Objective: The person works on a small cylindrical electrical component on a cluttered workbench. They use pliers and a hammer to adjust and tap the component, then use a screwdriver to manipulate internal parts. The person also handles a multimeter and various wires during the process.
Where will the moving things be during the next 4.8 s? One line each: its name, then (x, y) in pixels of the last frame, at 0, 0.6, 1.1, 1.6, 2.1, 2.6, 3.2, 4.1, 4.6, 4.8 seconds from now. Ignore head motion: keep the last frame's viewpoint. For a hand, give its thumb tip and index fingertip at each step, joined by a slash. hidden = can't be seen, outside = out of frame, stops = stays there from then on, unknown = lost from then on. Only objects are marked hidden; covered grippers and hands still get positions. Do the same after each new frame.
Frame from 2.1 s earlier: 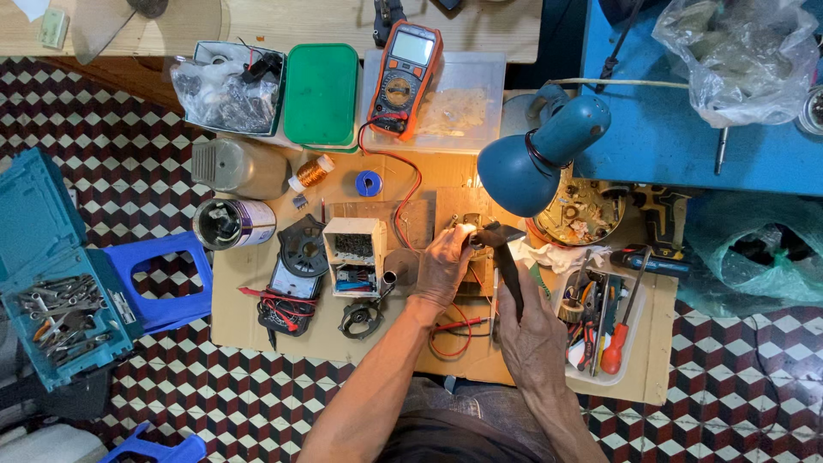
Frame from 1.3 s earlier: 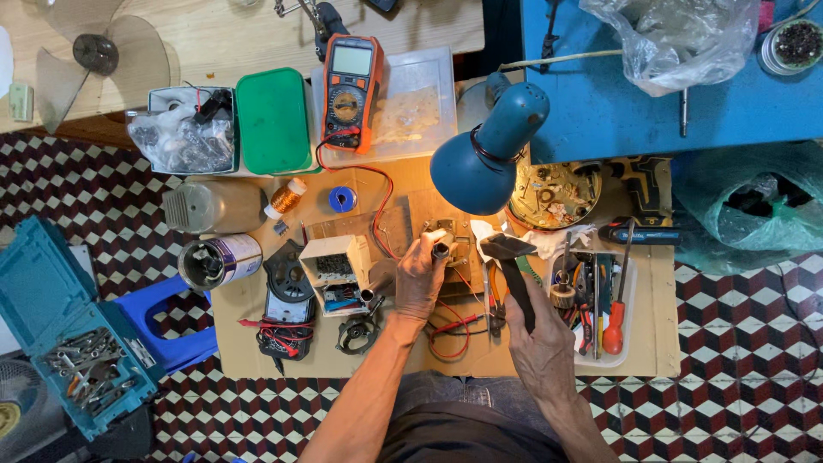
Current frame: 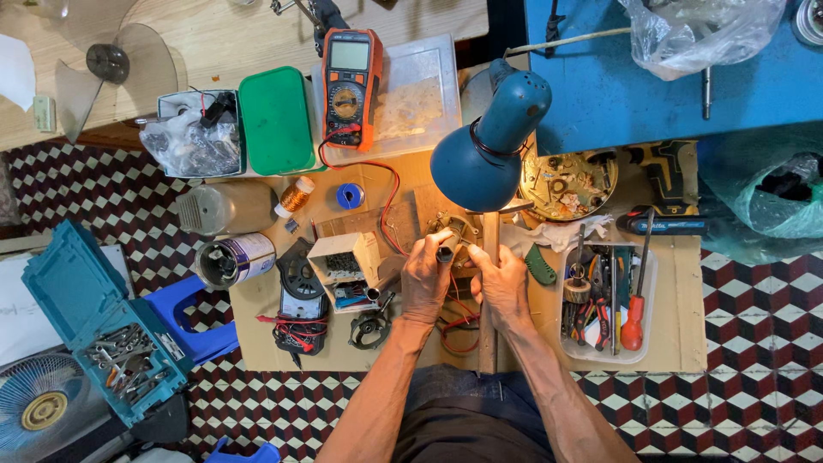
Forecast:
hammer with wooden handle: (490, 277) (530, 290) (519, 288) (511, 294) (493, 288) (509, 284) (499, 287) (631, 340) stops
small electric motor housing with wires: (454, 237) (451, 233) (451, 233) (454, 230) (458, 226) (457, 225) (458, 227) (429, 219) (438, 226) (446, 229)
long metal socket tube: (444, 253) (445, 245) (448, 243) (451, 239) (458, 236) (464, 234) (437, 223) (400, 208) (414, 216) (428, 214)
left hand: (453, 244)/(447, 234) (455, 243)/(438, 225) (457, 240)/(448, 228) (458, 239)/(451, 226) (467, 240)/(462, 227) (468, 237)/(461, 223) (465, 239)/(459, 223) (427, 220)/(418, 214) (437, 227)/(428, 219) (449, 228)/(443, 221)
right hand: (473, 246)/(474, 258) (515, 280)/(524, 276) (503, 279)/(509, 284) (498, 303)/(503, 276) (496, 303)/(503, 267) (507, 294)/(515, 262) (500, 301)/(499, 280) (467, 243)/(467, 229) (470, 216)/(461, 210) (475, 214)/(463, 206)

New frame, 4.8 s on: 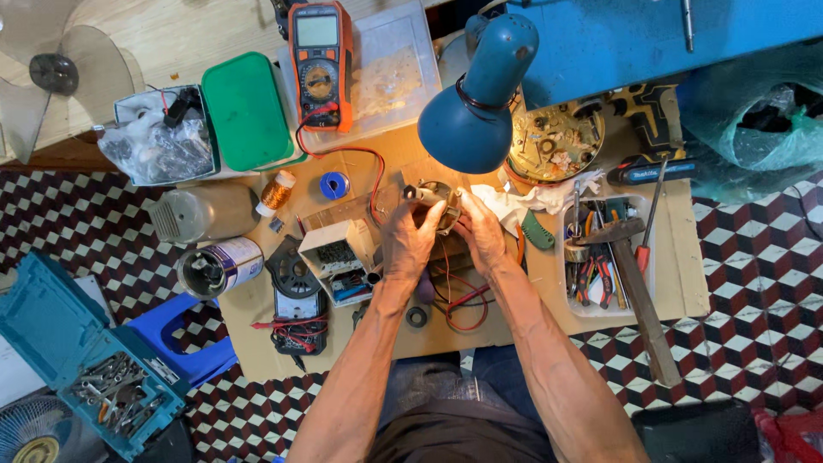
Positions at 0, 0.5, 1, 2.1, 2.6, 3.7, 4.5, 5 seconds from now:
small electric motor housing with wires: (437, 207) (432, 203) (480, 221) (466, 248) (464, 251) (446, 267) (440, 266) (434, 258)
long metal socket tube: (417, 194) (398, 176) (411, 216) (429, 217) (429, 218) hidden hidden hidden
left hand: (440, 205)/(433, 199) (427, 186)/(421, 187) (435, 215)/(441, 209) (447, 233)/(453, 206) (446, 238)/(452, 209) (423, 236)/(457, 237) (413, 252)/(447, 244) (410, 236)/(442, 238)
right hand: (465, 188)/(450, 183) (453, 200)/(466, 182) (487, 229)/(501, 193) (471, 289)/(496, 212) (471, 293)/(493, 217) (478, 250)/(485, 200) (469, 248)/(477, 206) (570, 275)/(583, 266)

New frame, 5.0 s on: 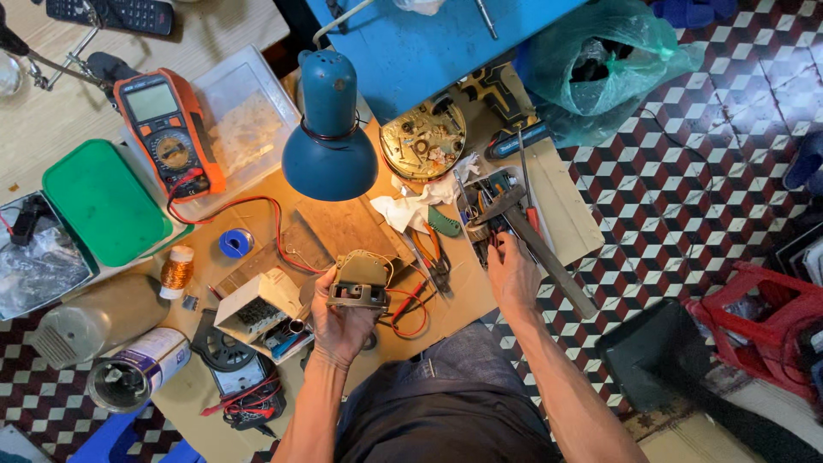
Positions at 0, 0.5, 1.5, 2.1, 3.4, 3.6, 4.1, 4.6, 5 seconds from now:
hammer with wooden handle: (539, 247) (539, 245) (535, 219) (587, 215) (559, 218) stops
small electric motor housing with wires: (360, 280) (360, 295) (383, 314) (378, 324) (377, 321) (381, 322) (383, 316) (386, 315) (381, 323)
large red-handled screwdriver: (530, 206) (530, 206) (530, 206) (530, 206) (498, 217) (495, 218) (486, 229) (493, 226) (493, 226)
small motor rotor with shaft: (478, 233) (478, 233) (478, 233) (478, 233) hidden hidden hidden (477, 207) (464, 226)
left hand: (330, 268)/(361, 260) (330, 279)/(360, 272) (350, 306)/(372, 290) (348, 324)/(369, 308) (344, 318)/(367, 296) (347, 318)/(370, 298) (350, 311)/(374, 294) (355, 310)/(378, 293) (349, 321)/(374, 304)
right hand: (491, 250)/(500, 238) (518, 241)/(535, 220) (512, 220)/(521, 198) (557, 216)/(570, 204) (469, 227)/(451, 223) (480, 231)/(467, 224) (458, 217)/(464, 209) (476, 200)/(477, 216) (440, 243)/(449, 252)

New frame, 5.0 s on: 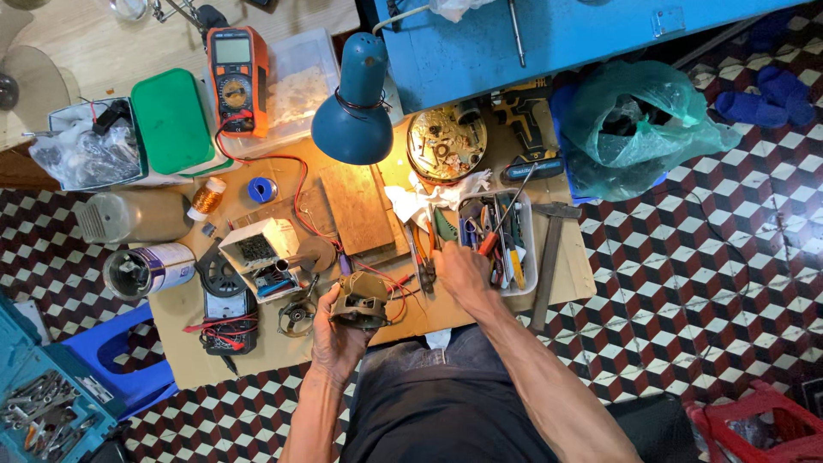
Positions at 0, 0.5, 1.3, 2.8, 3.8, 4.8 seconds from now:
small electric motor housing with wires: (361, 300) (376, 297) (374, 302) (348, 285) (371, 284) (384, 275)
large red-handled screwdriver: (492, 237) (502, 227) (497, 253) (490, 246) (496, 247) (500, 256)
small motor rotor with shaft: (461, 232) (444, 250) stops
red-handled pliers: hidden hidden hidden (499, 223) (398, 221) (398, 221)
left hand: (334, 287)/(361, 281) (348, 282)/(374, 275) (345, 288)/(371, 281) (320, 269)/(352, 262) (348, 264)/(372, 262) (365, 254)/(388, 255)
right hand: (442, 250)/(449, 262) (493, 253)/(493, 250) (488, 246)/(491, 238) (521, 202)/(532, 199) (488, 269)/(506, 264) (476, 270)/(479, 265)

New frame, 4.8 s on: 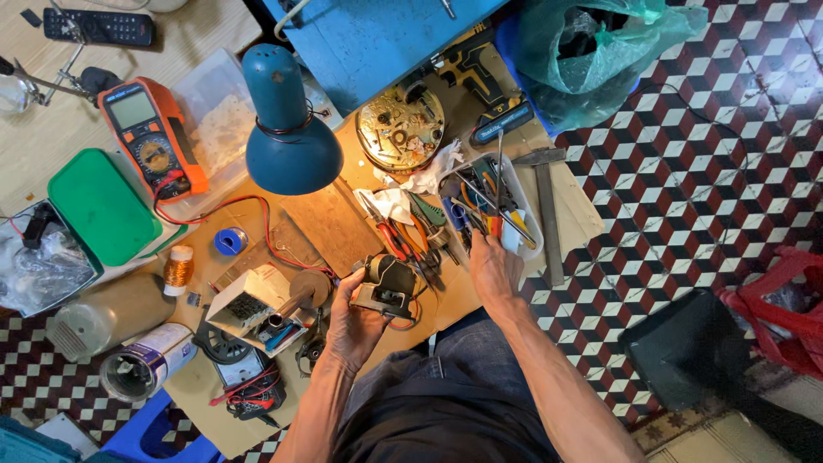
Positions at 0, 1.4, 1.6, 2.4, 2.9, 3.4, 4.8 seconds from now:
small electric motor housing with wires: (386, 286) (364, 306) (363, 306) (381, 318) (365, 268) (344, 231) (335, 233)
long metal socket tube: hidden (348, 272) (345, 276) (363, 282) (363, 276) hidden (295, 241)
dark flat metal bar: (471, 220) (390, 259) (370, 267) (370, 279) (339, 240) (321, 215) (296, 227)
left hand: (359, 272)/(383, 262) (352, 280)/(374, 268) (352, 281)/(372, 267) (376, 288)/(396, 272) (345, 245)/(373, 242) (318, 216)/(342, 223) (302, 243)/(315, 240)
right hand: (477, 244)/(478, 237) (435, 279)/(432, 267) (419, 280)/(406, 258) (421, 294)/(406, 262) (396, 257)/(391, 255) (360, 229)/(359, 235) (366, 208)/(362, 203)

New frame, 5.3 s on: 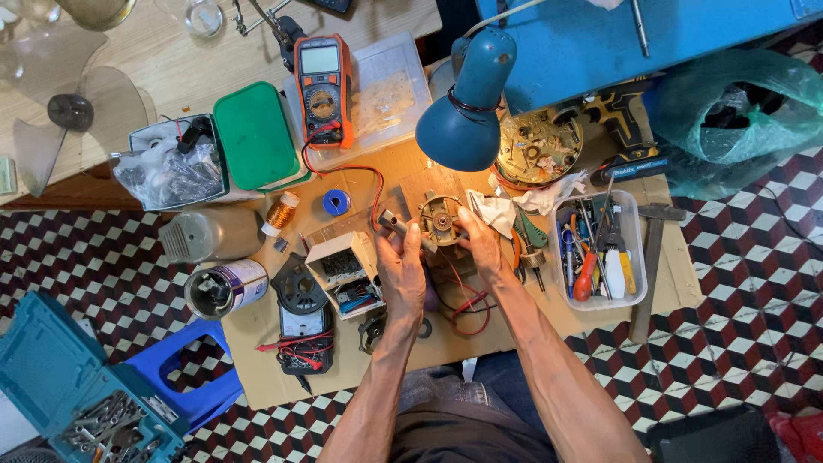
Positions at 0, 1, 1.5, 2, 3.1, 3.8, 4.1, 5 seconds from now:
long metal socket tube: (391, 223) (540, 281) (539, 258) (539, 268) (545, 263) (572, 276) (552, 285) (570, 266)
large red-handled screwdriver: (590, 257) (590, 257) (558, 240) (552, 249) (562, 247) stops
small white block: (615, 274) (615, 274) (615, 274) (605, 276) (658, 265) hidden hidden hidden
flat teal tool: hidden hidden (576, 226) (578, 229) (627, 225) hidden hidden hidden
left hand: (410, 231)/(402, 223) (552, 287)/(546, 278) (564, 256)/(541, 258) (548, 270)/(532, 260) (552, 268)/(537, 252) (573, 282)/(536, 247) (567, 288)/(543, 264) (588, 264)/(573, 252)
right hand: (462, 204)/(450, 204) (594, 261)/(599, 244) (547, 304)/(539, 285) (571, 259)/(583, 251) (625, 259)/(640, 264) (614, 233)/(602, 226) (587, 277)/(592, 272) (638, 247)/(617, 241)

